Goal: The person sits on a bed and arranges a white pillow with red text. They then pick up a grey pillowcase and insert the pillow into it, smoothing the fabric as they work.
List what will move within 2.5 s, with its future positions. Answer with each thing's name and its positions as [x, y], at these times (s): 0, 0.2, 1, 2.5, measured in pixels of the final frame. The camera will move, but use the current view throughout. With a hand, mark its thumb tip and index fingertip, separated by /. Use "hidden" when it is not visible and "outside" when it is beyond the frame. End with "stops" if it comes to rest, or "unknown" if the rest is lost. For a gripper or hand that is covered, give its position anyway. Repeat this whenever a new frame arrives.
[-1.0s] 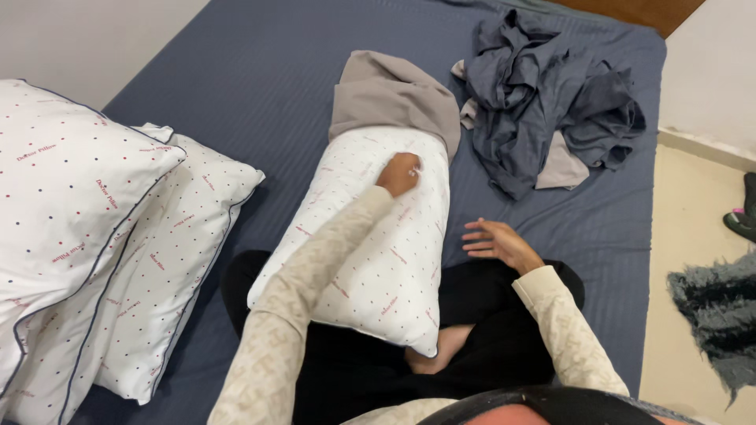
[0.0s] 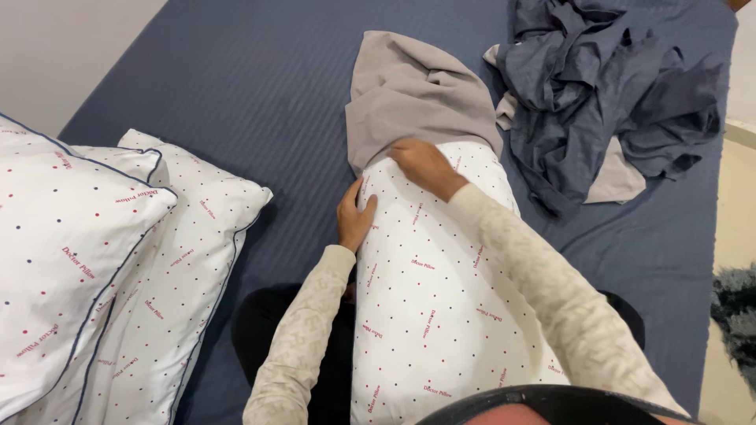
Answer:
white pillow with red text: [437, 277] [442, 274] [446, 285] [465, 287]
grey pillowcase: [416, 97] [426, 103] [422, 102] [430, 108]
left hand: [373, 197]/[362, 178] [379, 209]/[376, 189] [391, 188]/[393, 173] [446, 185]/[446, 164]
right hand: [401, 161]/[393, 157] [387, 169]/[387, 171] [438, 161]/[439, 158] [504, 169]/[507, 164]

